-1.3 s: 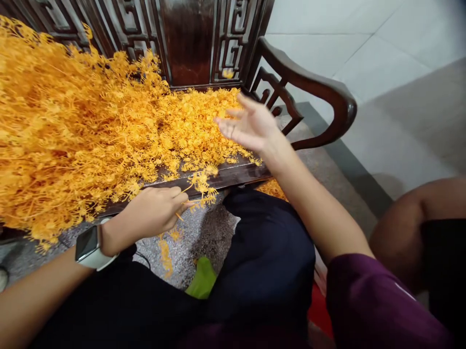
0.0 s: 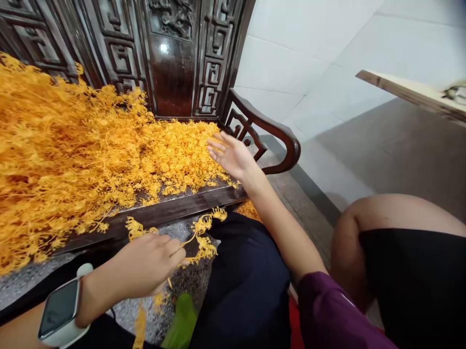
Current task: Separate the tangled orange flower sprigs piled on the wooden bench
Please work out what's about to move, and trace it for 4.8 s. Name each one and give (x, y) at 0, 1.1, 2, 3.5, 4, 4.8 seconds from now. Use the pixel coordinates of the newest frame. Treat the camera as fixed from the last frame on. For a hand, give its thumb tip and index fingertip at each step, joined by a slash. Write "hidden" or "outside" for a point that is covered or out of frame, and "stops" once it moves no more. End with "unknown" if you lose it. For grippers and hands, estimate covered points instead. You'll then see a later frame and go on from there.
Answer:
branched orange flower sprig: (194, 240) (189, 216) (187, 240) (191, 237) (172, 214) (174, 206)
left hand: (172, 258)/(171, 266) (177, 221)/(169, 231) (161, 250)/(161, 261) (164, 259)/(161, 272) (160, 229)/(151, 238) (168, 212)/(159, 218)
right hand: (221, 135)/(218, 140) (203, 153)/(208, 163) (300, 182)/(273, 170) (234, 124)/(238, 129) (338, 190)/(308, 175) (182, 166)/(177, 177)

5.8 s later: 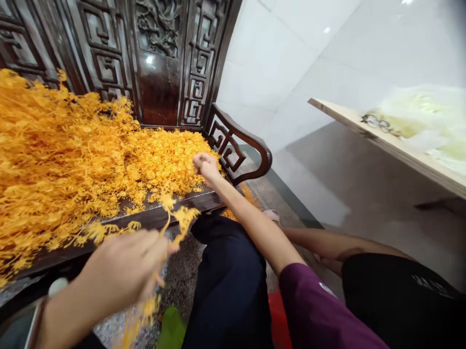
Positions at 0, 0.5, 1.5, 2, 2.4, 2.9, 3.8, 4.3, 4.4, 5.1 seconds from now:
branched orange flower sprig: (176, 223) (178, 243) (173, 223) (181, 221) (175, 228) (161, 277) (176, 211) (201, 226) (200, 225) (121, 248)
left hand: (160, 255)/(162, 267) (149, 258)/(157, 268) (162, 236)/(154, 242) (163, 235)/(159, 241) (164, 244)/(157, 254) (180, 212)/(166, 223) (151, 211)/(153, 212) (179, 227)/(174, 225) (182, 227)/(177, 224) (141, 199)/(134, 205)
right hand: (191, 157)/(198, 165) (259, 185)/(235, 173) (170, 202)/(165, 199) (181, 209)/(178, 210) (209, 196)/(210, 199) (239, 151)/(221, 161) (216, 219)/(210, 232) (256, 249)/(249, 259) (262, 255)/(253, 262) (347, 259)/(326, 251)

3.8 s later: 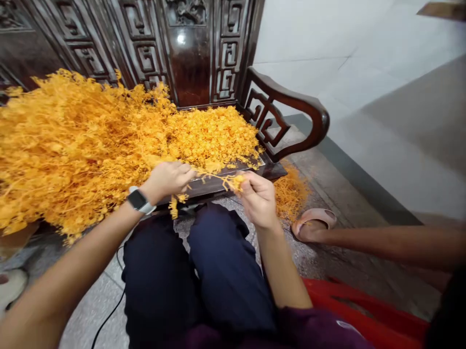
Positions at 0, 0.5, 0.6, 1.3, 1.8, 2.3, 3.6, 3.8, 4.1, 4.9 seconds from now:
branched orange flower sprig: (208, 176) (230, 189) (228, 188) (168, 202) (172, 209) (180, 202) (236, 186) (234, 187) (234, 188) (221, 185)
left hand: (188, 178)/(190, 179) (211, 192)/(207, 191) (214, 192)/(210, 190) (180, 167)/(175, 172) (186, 171)/(184, 176) (202, 158)/(193, 167) (236, 200)/(217, 201) (234, 200)/(216, 201) (235, 201)/(216, 203) (223, 202)/(206, 206)
right hand: (243, 180)/(238, 194) (280, 203)/(275, 217) (286, 208)/(279, 220) (409, 218)/(380, 213) (216, 99)/(221, 101) (232, 136)/(222, 145) (247, 172)/(247, 183) (244, 172)/(244, 183) (241, 172)/(241, 183) (270, 177)/(263, 175)

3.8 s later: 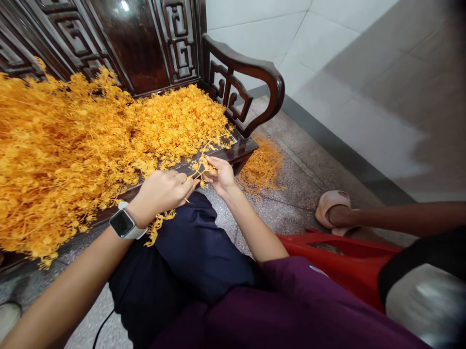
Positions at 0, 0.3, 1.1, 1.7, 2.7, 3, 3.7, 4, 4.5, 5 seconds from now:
branched orange flower sprig: (198, 172) (198, 173) (182, 173) (184, 174) (173, 171) (185, 179) (131, 240) (151, 202) (130, 168) (122, 177)
left hand: (198, 184)/(183, 189) (198, 186)/(182, 191) (187, 189)/(171, 197) (186, 189)/(173, 194) (182, 180)/(170, 189) (180, 179)/(170, 188) (130, 152)/(120, 189) (133, 117)/(128, 157) (123, 88)/(127, 127) (109, 107)/(127, 138)
right hand: (205, 155)/(209, 165) (201, 156)/(206, 166) (236, 154)/(229, 154) unknown

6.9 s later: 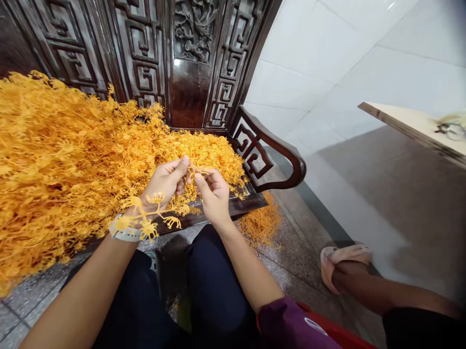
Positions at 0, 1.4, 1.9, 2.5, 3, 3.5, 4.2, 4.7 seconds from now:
branched orange flower sprig: (154, 211) (158, 203) (179, 202) (206, 193) (201, 197) (142, 150) (202, 190) (213, 197)
left hand: (193, 156)/(191, 173) (170, 146)/(187, 150) (190, 154)/(188, 150) (215, 180)/(204, 166) (208, 169)/(196, 168) (144, 145)/(135, 133) (202, 168)/(192, 165) (221, 181)/(215, 177)
right hand: (195, 175)/(195, 174) (204, 181)/(201, 177) (205, 182)/(202, 183) (221, 174)/(219, 176) (220, 181)/(225, 182) (247, 181)/(245, 180) (233, 172)/(231, 167) (223, 176)/(209, 180)

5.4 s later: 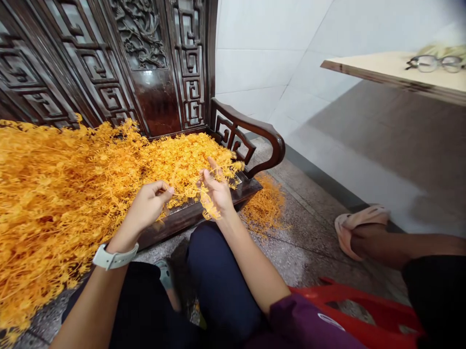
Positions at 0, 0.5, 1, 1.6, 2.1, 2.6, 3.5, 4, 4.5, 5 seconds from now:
branched orange flower sprig: (208, 194) (200, 201) (192, 204) (202, 208) (180, 227) (208, 233) (190, 212) (189, 227) (201, 233) (199, 226)
left hand: (179, 189)/(171, 198) (188, 195)/(191, 196) (190, 184)/(186, 180) (191, 185)/(182, 179) (149, 160)/(139, 161) (129, 151)/(141, 148) (200, 180)/(194, 188) (207, 185)/(195, 198) (170, 229)/(171, 219) (192, 175)/(199, 178)
right hand: (204, 172)/(205, 163) (195, 176)/(196, 169) (194, 179)/(193, 180) (197, 189)/(194, 185) (189, 243)/(184, 232) (211, 201)/(210, 203) (207, 197)/(212, 178) (202, 191)/(204, 192) (215, 197)/(219, 195) (216, 194)/(218, 193)

